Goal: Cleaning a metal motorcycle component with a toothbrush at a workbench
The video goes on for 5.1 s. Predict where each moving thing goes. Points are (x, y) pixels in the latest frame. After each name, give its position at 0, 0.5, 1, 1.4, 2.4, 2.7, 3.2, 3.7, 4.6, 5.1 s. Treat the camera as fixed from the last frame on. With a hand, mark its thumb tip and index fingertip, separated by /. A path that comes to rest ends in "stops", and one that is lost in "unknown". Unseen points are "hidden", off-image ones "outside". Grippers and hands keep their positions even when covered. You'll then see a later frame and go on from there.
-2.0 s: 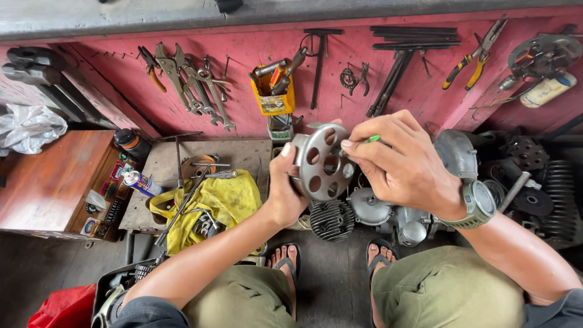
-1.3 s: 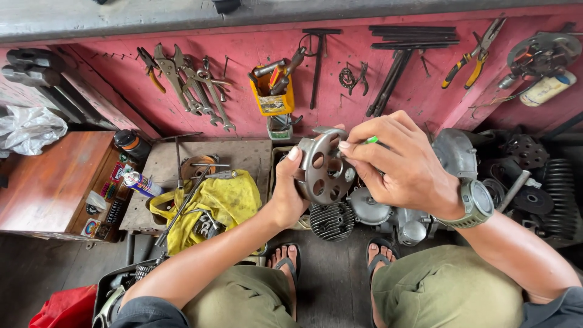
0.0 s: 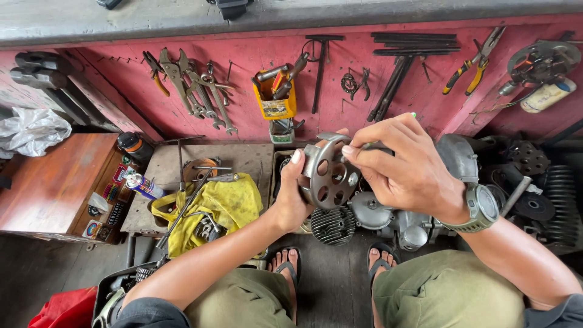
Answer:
green and white toothbrush: (386, 141) (384, 140) (380, 138) (373, 133) (367, 132) (366, 130) (369, 124) (365, 130) (373, 124) (367, 130)
left hand: (298, 149)/(345, 132) (303, 149)/(349, 136) (306, 154)/(343, 130) (310, 158)/(345, 132) (314, 167)/(342, 134) (311, 165)/(340, 132) stops
right hand: (355, 155)/(348, 155) (355, 160)/(349, 161) (359, 153)/(351, 153) (362, 156)/(349, 154) (367, 155)/(350, 161) (367, 154)/(348, 162) (363, 151)/(353, 148) (364, 159)/(347, 164) (364, 150)/(355, 147) (365, 161)/(346, 167)

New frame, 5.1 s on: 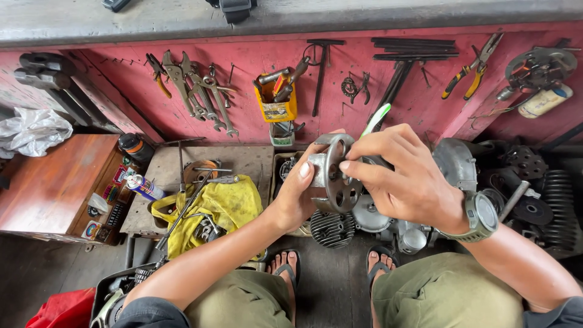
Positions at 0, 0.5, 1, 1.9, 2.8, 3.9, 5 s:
right hand: (365, 163)/(347, 169) (364, 153)/(353, 148) (361, 159)/(346, 158) (364, 153)/(353, 148) (361, 158)/(351, 155) (359, 161)/(347, 158) (363, 158)/(352, 154)

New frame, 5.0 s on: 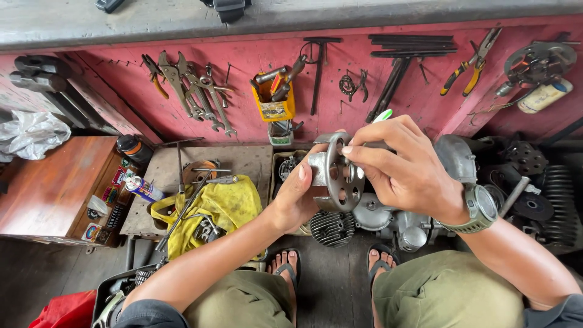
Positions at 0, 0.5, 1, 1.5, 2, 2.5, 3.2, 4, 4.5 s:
green and white toothbrush: (371, 137) (372, 133) (371, 133) (371, 128) (370, 133) (366, 146) (367, 148) (372, 137) (374, 133)
left hand: (305, 168)/(341, 136) (305, 167)/(340, 143) (303, 164)/(340, 143) (302, 162)/(340, 142) (307, 155)/(332, 126) (307, 159)/(323, 121) (337, 200)/(322, 121) (331, 196)/(329, 124) (322, 184)/(332, 125)
right hand: (359, 157)/(348, 153) (360, 151)/(349, 147) (363, 156)/(346, 156) (363, 150)/(348, 151) (359, 151)/(347, 148) (358, 149)/(350, 143) (361, 147)/(353, 142) (362, 156)/(353, 148) (371, 143)/(362, 137)

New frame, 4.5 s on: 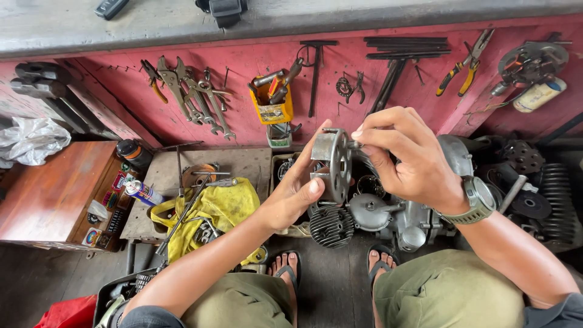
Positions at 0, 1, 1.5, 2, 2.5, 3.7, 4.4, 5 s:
green and white toothbrush: (370, 133) (375, 124) (380, 122) (374, 127) (375, 121) (381, 116) stops
left hand: (319, 184)/(328, 126) (334, 184)/(335, 135) (331, 182)/(336, 137) (331, 179)/(335, 132) (331, 181)/(333, 131) (328, 177)/(335, 134) stops
right hand: (367, 143)/(358, 137) (372, 158)/(342, 163) (368, 147)/(349, 148) (364, 152)/(348, 148) (361, 158)/(350, 149) stops

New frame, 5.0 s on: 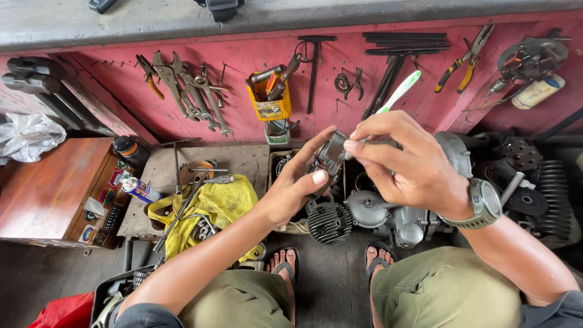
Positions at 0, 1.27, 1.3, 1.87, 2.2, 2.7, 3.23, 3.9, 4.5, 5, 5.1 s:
left hand: (325, 174)/(334, 129) (323, 179)/(334, 128) (323, 179)/(334, 128) (322, 183)/(334, 128) (326, 187)/(326, 131) stops

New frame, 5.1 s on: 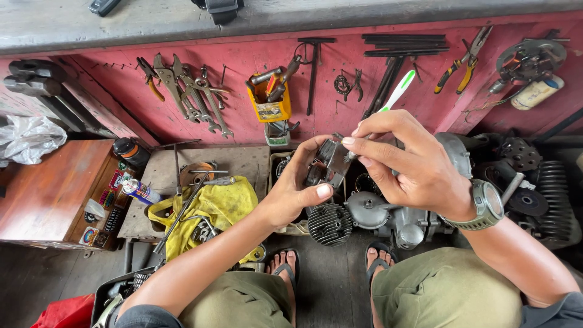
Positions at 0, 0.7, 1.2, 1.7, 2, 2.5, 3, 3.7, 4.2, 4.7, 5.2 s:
green and white toothbrush: (383, 110) (379, 115) (383, 111) (383, 111) (385, 109) (389, 107) (382, 111) (394, 105) (384, 111) (378, 120) (382, 114)
right hand: (366, 156)/(347, 145) (359, 166)/(343, 155) (366, 152)/(349, 143) (366, 157)/(348, 147) (365, 156)/(350, 145) (366, 151)/(358, 145) (362, 163)/(353, 155) (368, 152)/(361, 144) (361, 156)/(356, 149) (360, 177)/(350, 169) (360, 162)/(354, 155)

